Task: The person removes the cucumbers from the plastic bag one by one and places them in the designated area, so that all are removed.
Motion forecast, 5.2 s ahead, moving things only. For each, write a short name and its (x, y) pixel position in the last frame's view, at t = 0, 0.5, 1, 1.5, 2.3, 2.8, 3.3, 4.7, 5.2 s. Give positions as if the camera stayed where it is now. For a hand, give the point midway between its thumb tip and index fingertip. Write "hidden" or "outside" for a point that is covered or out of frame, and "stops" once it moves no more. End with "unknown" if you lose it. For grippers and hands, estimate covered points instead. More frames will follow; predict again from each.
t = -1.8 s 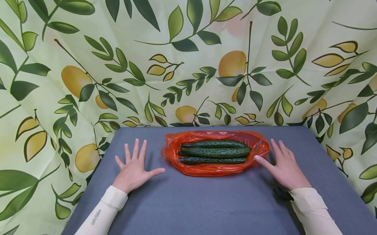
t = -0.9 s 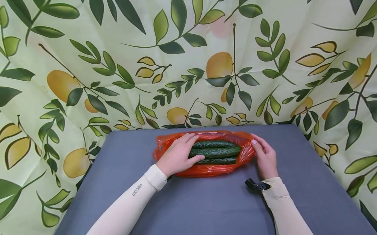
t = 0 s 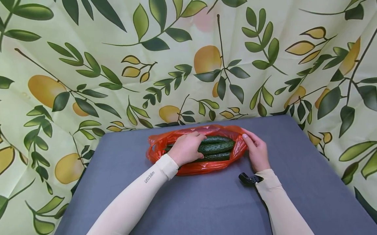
green cucumber: (201, 149) (202, 149) (201, 149) (201, 149) (203, 147) (195, 170) (185, 182) (184, 185) (187, 186)
left hand: (207, 148) (209, 151) (208, 151) (209, 151) (206, 149) (196, 172) (189, 184) (189, 187) (198, 162)

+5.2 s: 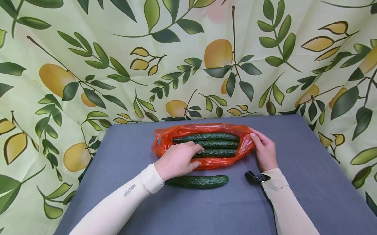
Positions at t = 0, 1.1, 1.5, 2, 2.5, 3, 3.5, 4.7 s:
green cucumber: (205, 153) (206, 153) (206, 153) (206, 153) (206, 153) (206, 149) (208, 139) (210, 164)
left hand: (204, 159) (215, 152) (215, 152) (215, 152) (215, 153) (210, 148) (214, 140) (214, 165)

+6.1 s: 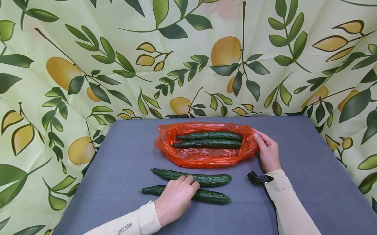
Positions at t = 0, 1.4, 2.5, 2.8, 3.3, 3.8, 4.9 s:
left hand: (193, 194) (203, 168) (218, 144) (218, 143) (218, 144) (217, 143) (214, 143)

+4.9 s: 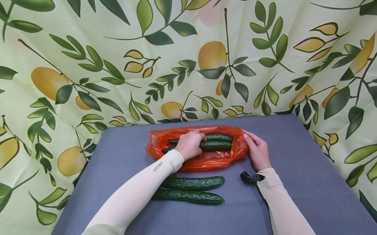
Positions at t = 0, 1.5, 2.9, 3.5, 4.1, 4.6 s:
green cucumber: (199, 146) (213, 140) (180, 183) (181, 186) stops
left hand: (205, 145) (217, 142) (183, 183) (184, 187) (184, 187) (195, 169)

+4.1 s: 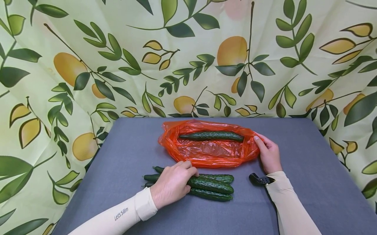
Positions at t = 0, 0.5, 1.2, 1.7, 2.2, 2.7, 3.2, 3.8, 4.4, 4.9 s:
left hand: (195, 183) (207, 166) (222, 136) (222, 135) (222, 135) (221, 138) (219, 138) (215, 139) (213, 139) (219, 136)

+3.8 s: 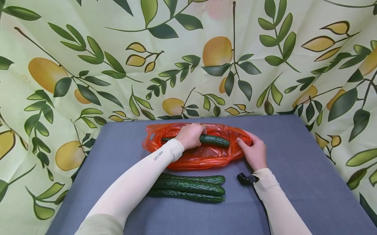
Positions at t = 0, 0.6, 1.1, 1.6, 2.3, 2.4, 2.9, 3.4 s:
green cucumber: (198, 138) (197, 137) (202, 134) (211, 134) (209, 148) (203, 151) (179, 183) (177, 205)
left hand: (205, 140) (203, 140) (208, 137) (217, 136) (215, 150) (210, 154) (185, 182) (185, 207)

